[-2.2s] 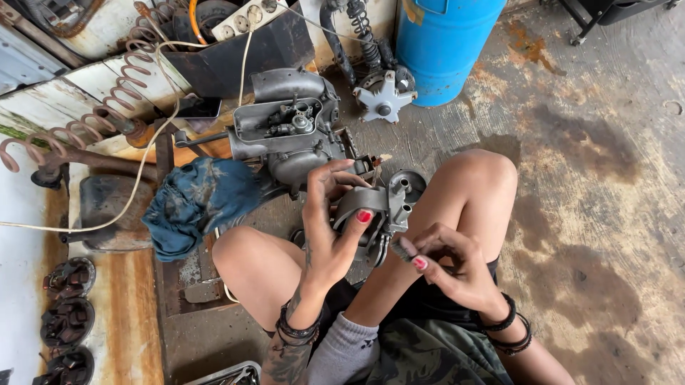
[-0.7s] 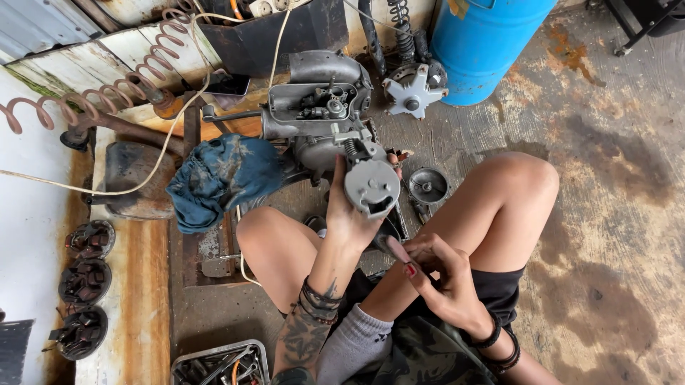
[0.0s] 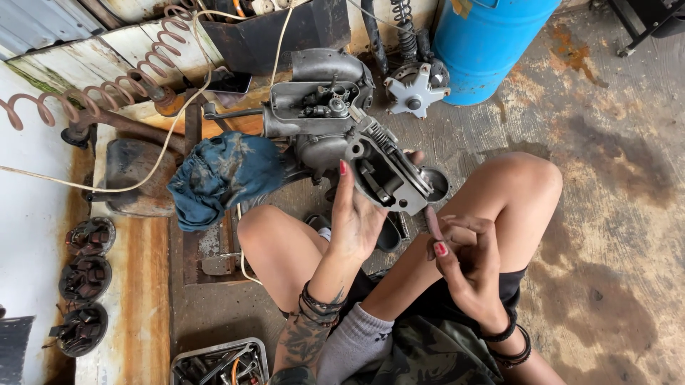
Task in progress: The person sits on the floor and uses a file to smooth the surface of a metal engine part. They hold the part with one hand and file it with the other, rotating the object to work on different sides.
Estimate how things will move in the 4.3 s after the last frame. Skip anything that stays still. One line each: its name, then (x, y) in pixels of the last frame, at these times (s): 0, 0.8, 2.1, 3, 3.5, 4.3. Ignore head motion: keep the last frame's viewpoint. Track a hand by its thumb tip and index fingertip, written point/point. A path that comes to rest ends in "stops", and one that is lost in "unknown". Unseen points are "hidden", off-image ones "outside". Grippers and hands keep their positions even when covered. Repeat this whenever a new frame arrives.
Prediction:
grey metal engine part: (387, 171) (355, 198) (331, 194) (362, 193) (360, 192) (379, 192)
reddish-brown flat file: (433, 227) (388, 223) (375, 240) (380, 228) (391, 204) (401, 198)
left hand: (343, 162)/(392, 144) (356, 209)/(329, 159) (314, 201)/(302, 152) (334, 186)/(344, 150) (332, 183)/(341, 147) (355, 181)/(370, 148)
right hand: (442, 247)/(452, 229) (400, 248)/(394, 225) (397, 262)/(389, 252) (391, 249)/(386, 224) (404, 227)/(405, 199) (414, 224)/(409, 197)

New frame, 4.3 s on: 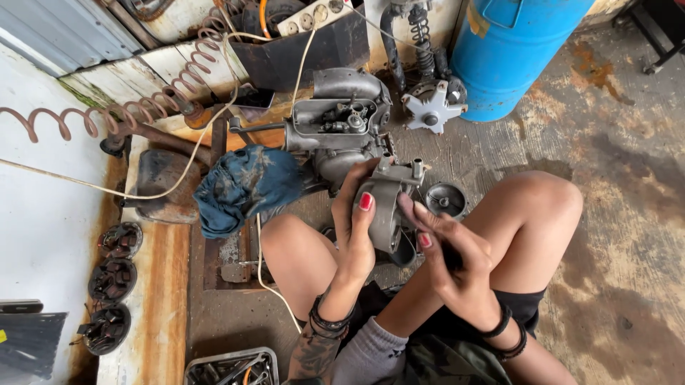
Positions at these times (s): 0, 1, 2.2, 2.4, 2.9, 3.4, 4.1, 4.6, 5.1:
grey metal engine part: (390, 205) (407, 192) (339, 131) (350, 131) (339, 139) (335, 141) (341, 151) (346, 152) (349, 147)
reddish-brown flat file: (411, 212) (441, 186) (362, 135) (380, 142) (364, 162) (365, 163) (366, 151) (378, 146) (369, 152)
left hand: (367, 194)/(382, 164) (372, 175)/(380, 134) (351, 134)/(332, 116) (367, 129)/(343, 114) (323, 129)/(333, 126) (319, 130)/(327, 125) (322, 142)/(335, 132) (333, 145)/(342, 136) (335, 141)/(347, 132)
right hand: (423, 237)/(419, 211) (449, 206)/(443, 181) (389, 133)/(372, 128) (381, 139)/(384, 148) (388, 162)/(376, 160) (384, 163)/(387, 160) (388, 151)/(384, 142) (395, 139)/(394, 136) (381, 142)/(376, 141)

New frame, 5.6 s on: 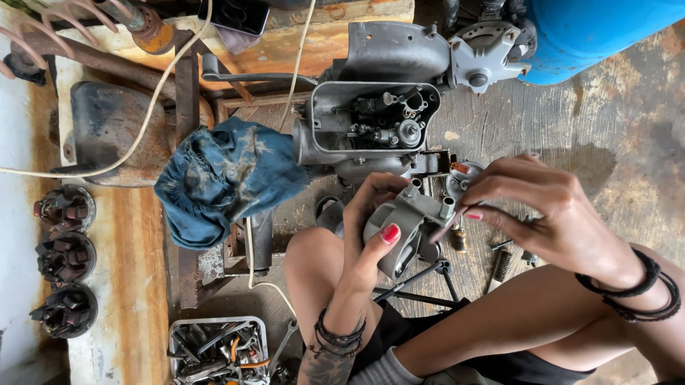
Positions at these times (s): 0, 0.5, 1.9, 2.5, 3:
grey metal engine part: (407, 225) (400, 229) (382, 202) (374, 210) (373, 211)
reddish-brown flat file: (447, 225) (456, 177) (429, 221) (437, 202) (422, 227)
left hand: (394, 229)/(406, 188) (390, 229)/(401, 188) (397, 217)/(365, 164) (392, 217)/(362, 174) (376, 225)/(335, 179)
right hand: (474, 212)/(466, 210) (482, 181)/(480, 170) (451, 234)/(450, 228) (448, 221)/(454, 220) (442, 244)/(439, 236)

